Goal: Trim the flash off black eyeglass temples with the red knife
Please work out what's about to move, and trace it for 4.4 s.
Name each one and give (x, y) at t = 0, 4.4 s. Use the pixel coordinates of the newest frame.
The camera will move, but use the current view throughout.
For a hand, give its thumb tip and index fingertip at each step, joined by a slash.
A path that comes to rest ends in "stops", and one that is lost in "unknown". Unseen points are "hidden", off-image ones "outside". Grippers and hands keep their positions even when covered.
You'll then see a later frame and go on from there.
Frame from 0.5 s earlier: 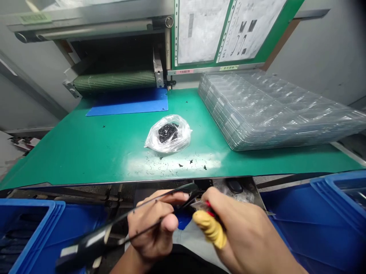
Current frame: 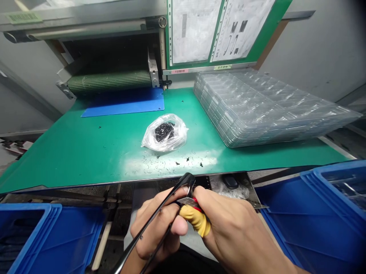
black plastic eyeglass temple: (153, 225) (161, 203)
red utility knife: (196, 203) (192, 189)
left hand: (186, 224)/(184, 211) (171, 194)/(171, 199)
right hand: (212, 209)/(199, 217) (167, 197)/(174, 196)

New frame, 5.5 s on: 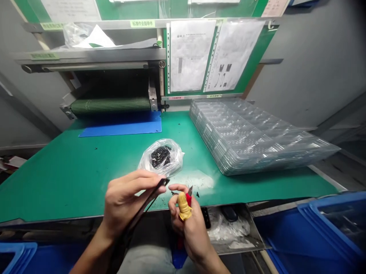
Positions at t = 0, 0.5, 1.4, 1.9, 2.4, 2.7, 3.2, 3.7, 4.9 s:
black plastic eyeglass temple: (143, 212) (137, 251) (150, 171) (163, 213) (165, 214) (164, 206) (162, 220) (165, 217) (161, 204)
red utility knife: (188, 202) (177, 227) (195, 188) (185, 208) (185, 210) (189, 204) (198, 176) (186, 201) (190, 185)
left hand: (162, 189)/(165, 188) (156, 231)/(157, 235) (161, 158)/(168, 171) (182, 193)/(176, 234) (184, 196)/(177, 230) (179, 186)/(180, 215) (169, 203)/(188, 214) (178, 214)/(183, 239) (160, 210)/(157, 221)
right hand: (170, 196)/(167, 191) (164, 233)/(162, 244) (183, 185)/(182, 187) (197, 205)/(189, 209) (193, 206)/(190, 210) (187, 208)/(193, 211) (180, 180)/(197, 188) (195, 198)/(200, 211) (184, 185)/(184, 191)

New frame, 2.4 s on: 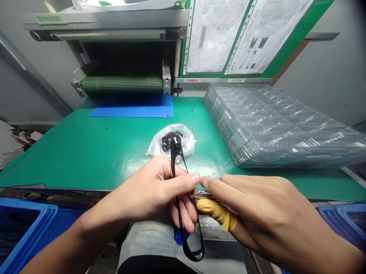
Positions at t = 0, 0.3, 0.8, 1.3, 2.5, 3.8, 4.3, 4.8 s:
black plastic eyeglass temple: (184, 198) (182, 191) (175, 207) (185, 206) (195, 182) hidden hidden hidden
red utility knife: (209, 196) (213, 192) (227, 163) (215, 190) (231, 167) (206, 146) (208, 153) (208, 153)
clear plastic tray: (280, 119) (280, 119) (280, 119) (280, 119) (280, 119) (280, 119) (299, 116) (323, 121)
left hand: (207, 182)/(199, 216) (201, 171)/(201, 201) (188, 187)/(206, 201) (199, 200)/(202, 226) (175, 193)/(170, 204) unknown
right hand: (216, 194)/(208, 197) (208, 195)/(211, 199) (202, 164)/(219, 175) (220, 186)/(222, 200) (203, 171)/(200, 177) (207, 152)/(208, 146) (244, 147)/(305, 159) (296, 148)/(302, 150)

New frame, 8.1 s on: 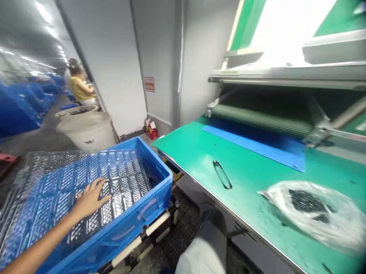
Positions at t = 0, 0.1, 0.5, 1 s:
black plastic eyeglass temple: (222, 174) (222, 174) (219, 173) (210, 173)
clear plastic tray: (71, 194) (91, 191) (112, 191) (113, 209)
left hand: (112, 195)/(106, 182) (122, 196)/(118, 185) (131, 203)/(132, 197) (114, 201)/(116, 187)

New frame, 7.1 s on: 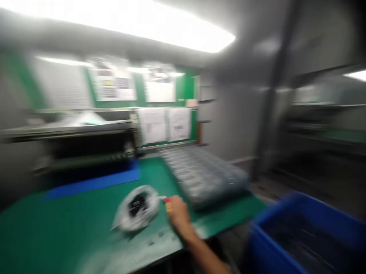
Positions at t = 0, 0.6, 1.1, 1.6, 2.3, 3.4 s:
red utility knife: hidden hidden (166, 209) (142, 227) (148, 239) (151, 232)
black plastic eyeglass temple: hidden hidden outside (97, 243) (91, 248) (122, 235)

